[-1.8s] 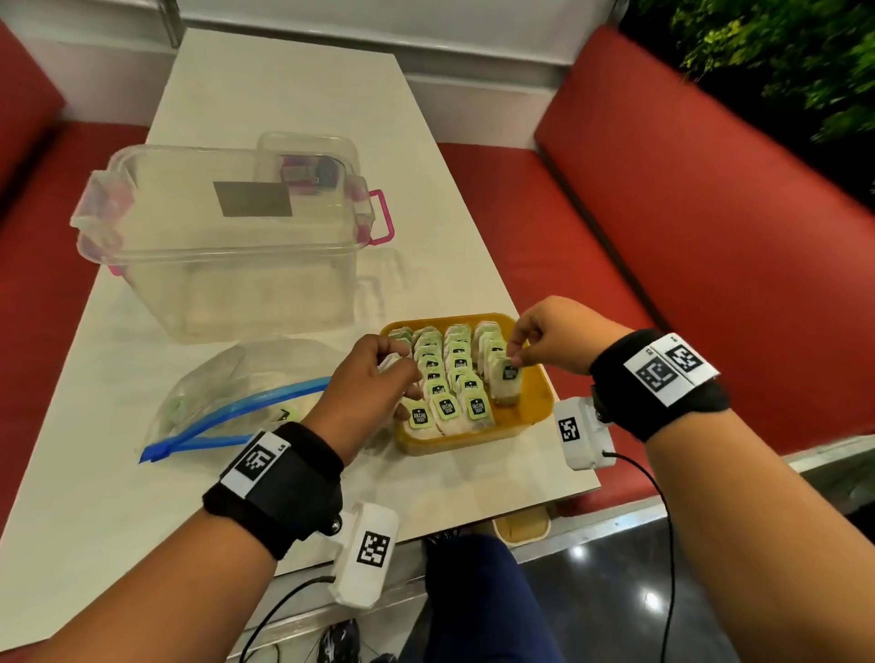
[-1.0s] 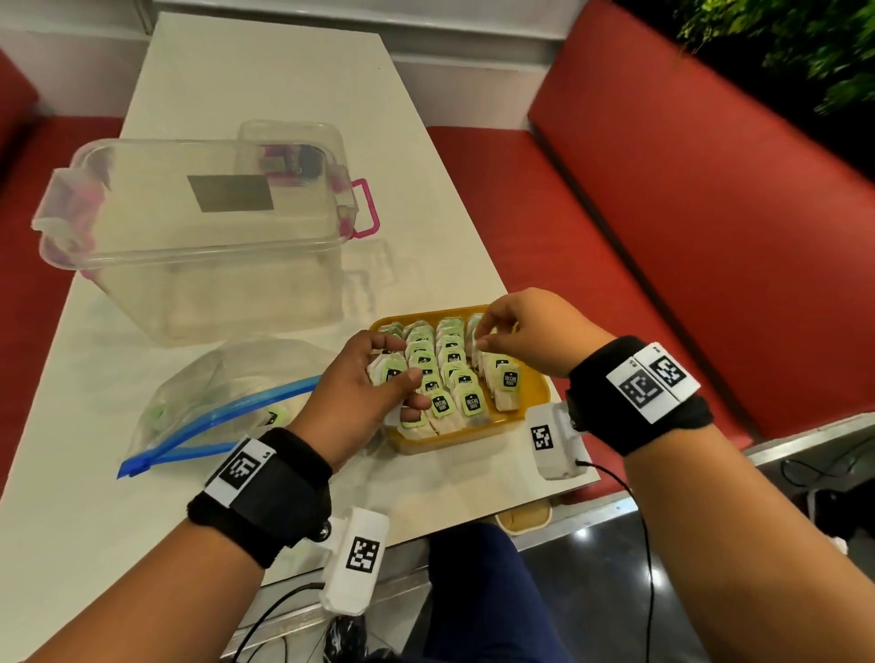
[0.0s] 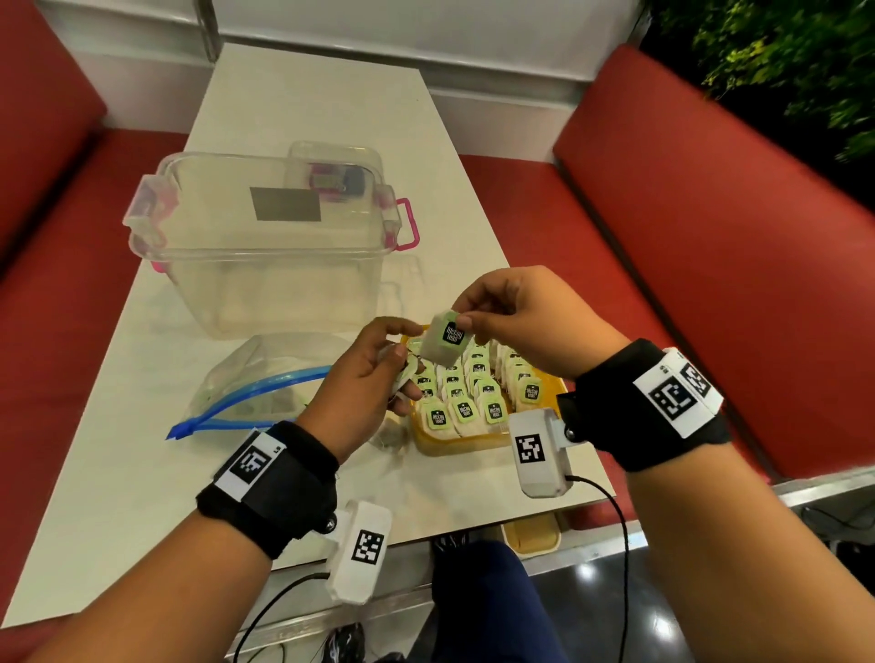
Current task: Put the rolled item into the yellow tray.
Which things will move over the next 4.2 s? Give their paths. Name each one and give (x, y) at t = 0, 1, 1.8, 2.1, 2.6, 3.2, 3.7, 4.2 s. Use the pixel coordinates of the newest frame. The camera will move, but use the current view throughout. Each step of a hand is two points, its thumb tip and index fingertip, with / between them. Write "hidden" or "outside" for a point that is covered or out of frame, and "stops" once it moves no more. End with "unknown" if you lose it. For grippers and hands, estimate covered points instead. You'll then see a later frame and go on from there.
clear zip bag with blue seal: (262, 385) (262, 385) (262, 385) (262, 385) (262, 385) (262, 385) (262, 385) (303, 400)
tea bag with green tag: (446, 338) (481, 340) (533, 403) (531, 404) (531, 404) hidden hidden hidden
tea bag with green tag: (405, 372) hidden (476, 366) (479, 367) (514, 373) (532, 408) (522, 413) (508, 421)
left hand: (402, 345)/(423, 335) (431, 350)/(454, 335) (466, 369)/(458, 329) (472, 369)/(457, 334) (447, 385)/(446, 369) (426, 407)/(420, 377) (393, 403)/(399, 392) (257, 413)/(280, 392)
right hand: (458, 318)/(457, 317) (490, 319)/(482, 316) (537, 385)/(534, 384) (512, 358)/(515, 361) (519, 366)/(515, 364) (543, 388)/(533, 386) (487, 375)/(484, 365) (374, 440)/(370, 435)

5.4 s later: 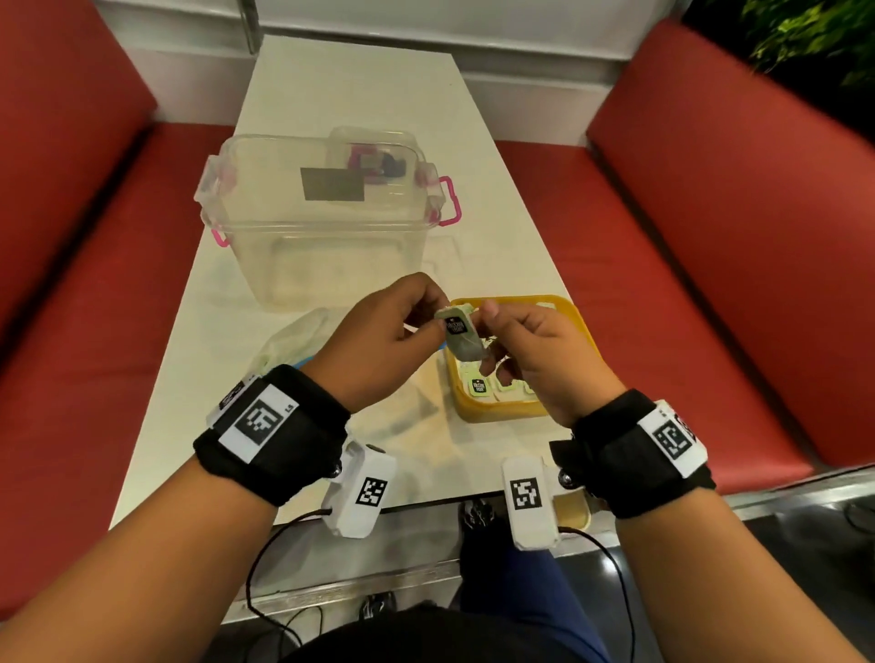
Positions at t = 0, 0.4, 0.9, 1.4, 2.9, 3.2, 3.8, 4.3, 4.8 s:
clear zip bag with blue seal: (294, 347) (294, 347) (294, 347) (294, 347) (326, 350) (344, 355) (347, 363) (329, 349) (298, 338)
tea bag with green tag: (461, 332) (476, 319) (485, 324) (523, 333) (569, 374) stops
left hand: (440, 323)/(443, 323) (466, 301)/(468, 290) (486, 307)/(481, 306) (496, 344)/(486, 324) (294, 355)/(289, 314) (292, 381)/(323, 314) (298, 396)/(325, 335) (276, 377)/(299, 307) (360, 278)/(367, 271)
right hand: (479, 305)/(462, 329) (475, 337)/(483, 344) (497, 314)/(500, 307) (535, 330)/(536, 330) (325, 397)/(337, 403) (328, 360)/(326, 357) (324, 388)/(337, 391) (356, 347)/(346, 349) (421, 294)/(419, 295)

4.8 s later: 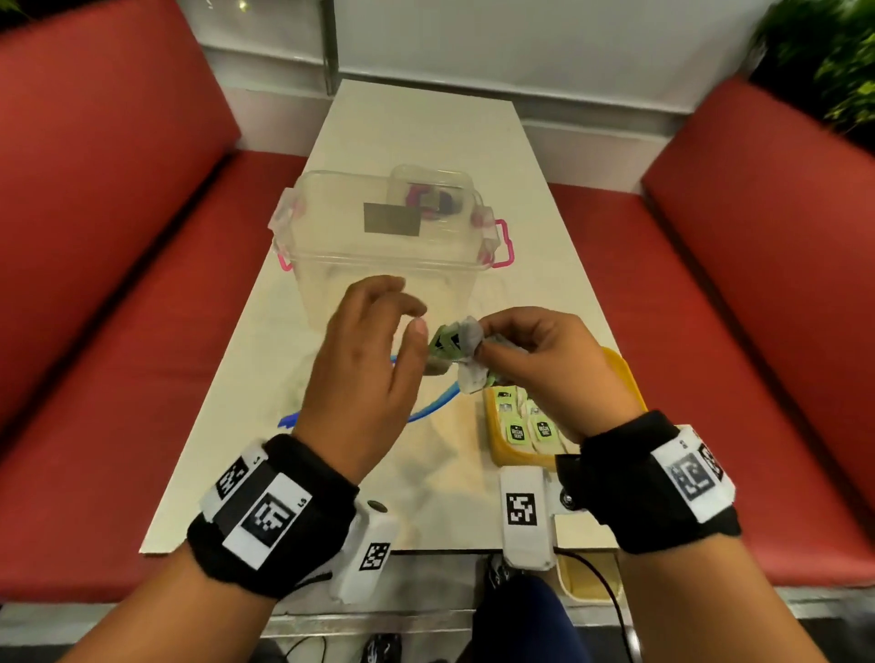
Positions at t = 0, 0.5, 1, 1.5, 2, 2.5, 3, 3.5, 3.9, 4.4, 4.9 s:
tea bag with green tag: hidden hidden (531, 336) (519, 338) (521, 333) (525, 335) (547, 363) (519, 430) stops
tea bag with green tag: hidden hidden hidden hidden hidden hidden hidden hidden hidden (478, 361) (506, 355)
left hand: (418, 320)/(422, 312) (508, 297)/(526, 313) (490, 336)/(500, 333) (507, 323)/(503, 330) (519, 349)/(508, 333) (526, 354)/(523, 348) (527, 366)/(523, 360) (499, 357)/(500, 363) (490, 358)/(496, 351) (470, 335)/(473, 317) (460, 337)/(475, 333)
right hand: (473, 339)/(470, 339) (522, 335)/(508, 320) (530, 346)/(531, 314) (523, 336)/(522, 340) (531, 331)/(527, 330) (537, 329)/(539, 327) (550, 365)/(550, 363) (518, 445)/(528, 426) (520, 384)/(529, 380) (489, 375)/(495, 359) (526, 359)/(523, 357)

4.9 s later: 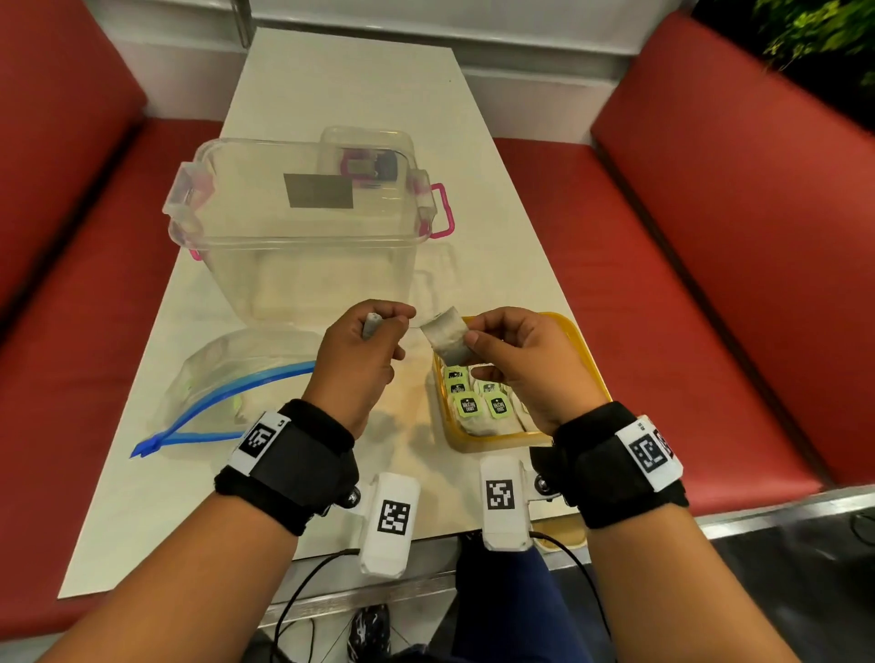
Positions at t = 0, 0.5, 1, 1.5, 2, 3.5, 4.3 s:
tea bag with green tag: (447, 336) (458, 323) (456, 335) (492, 335) (501, 409) stops
left hand: (398, 320)/(413, 314) (450, 287)/(443, 327) (443, 309)/(444, 323) (473, 310)/(475, 317) (455, 329)/(455, 342) (449, 334)/(447, 340) (463, 312)/(464, 313)
right hand: (470, 338)/(466, 335) (468, 325)/(468, 326) (475, 316)/(476, 301) (503, 347)/(506, 346) (513, 423)/(520, 415) (494, 327)/(493, 318) (479, 313)/(477, 314)

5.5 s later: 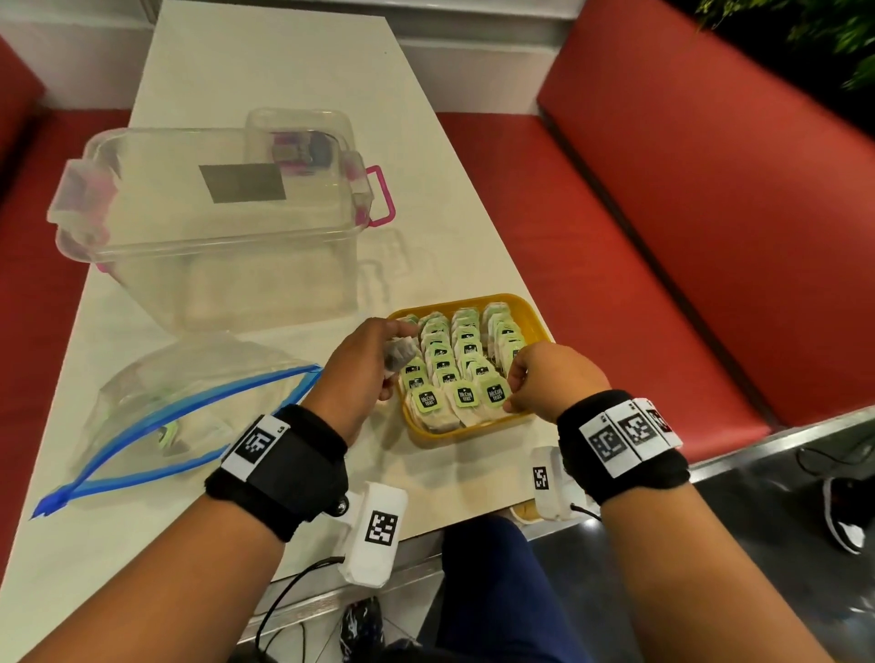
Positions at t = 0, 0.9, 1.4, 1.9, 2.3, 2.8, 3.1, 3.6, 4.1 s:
clear zip bag with blue seal: (185, 417) (185, 417) (185, 417) (185, 417) (185, 417) (185, 417) (185, 417) (185, 417) (210, 404)
tea bag with green tag: (399, 353) (414, 333) (422, 318) (451, 321) (529, 377) (528, 384) (528, 385) (524, 387) (519, 388)
left hand: (387, 328)/(419, 335) (404, 315)/(401, 286) (426, 321)/(412, 281) (444, 349)/(440, 339) (409, 372)/(386, 345) (412, 381)/(386, 346) (411, 381)/(386, 346) (386, 366)/(375, 344) (140, 440)/(130, 381)
right hand: (503, 407)/(515, 393) (424, 341)/(429, 325) (434, 312)/(439, 314) (460, 317)/(465, 316) (529, 377)/(536, 365) (536, 384)/(524, 348) (530, 382)/(516, 365) (424, 380)/(425, 356) (192, 461)/(203, 462)

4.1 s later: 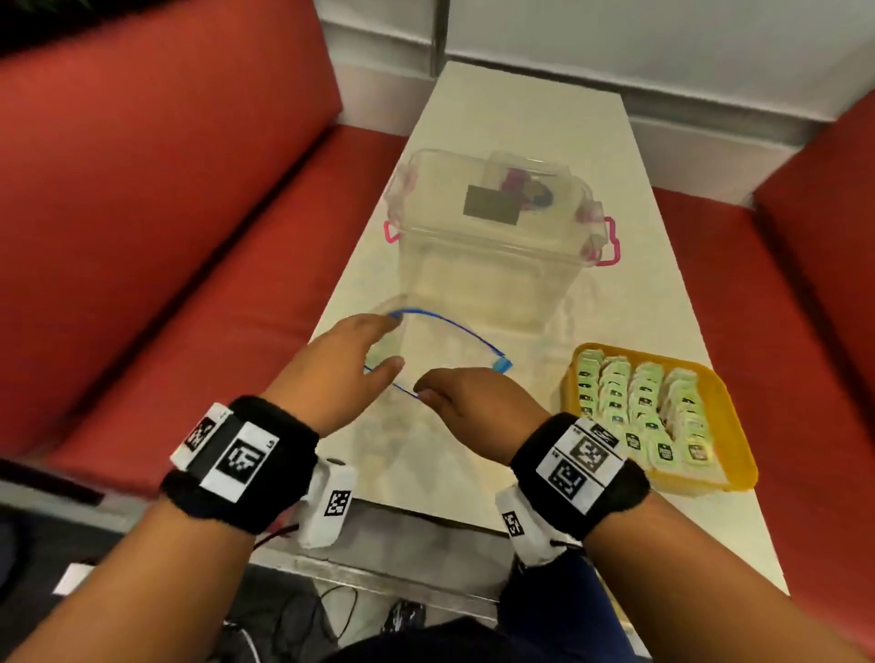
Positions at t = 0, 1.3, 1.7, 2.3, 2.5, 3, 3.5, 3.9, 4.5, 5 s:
clear zip bag with blue seal: (431, 358) (427, 382) (433, 381) (437, 370) (440, 373) (428, 357) (443, 351) stops
bunch of green-tagged tea bags: hidden (383, 389) (399, 385) (430, 387) (426, 403) (446, 373) (578, 350) (567, 330) (539, 333) (521, 338)
tea bag with green tag: hidden hidden hidden hidden hidden hidden hidden hidden (536, 393) (524, 482)
left hand: (404, 360)/(405, 319) (366, 397)/(364, 368) (360, 381)/(365, 363) (361, 354)/(364, 338) (372, 353)/(377, 340) (348, 345)/(357, 329) (357, 350)/(342, 327) (561, 276)/(564, 280) (545, 315)/(555, 313) (528, 320)/(529, 318)
right hand: (423, 391)/(421, 397) (397, 405)/(386, 371) (415, 392)/(411, 396) (452, 389)/(450, 374) (435, 406)/(420, 397) (438, 383)/(440, 375) (548, 372)/(570, 354) (547, 357)/(547, 325) (553, 338)/(567, 306) (561, 355)/(570, 341)

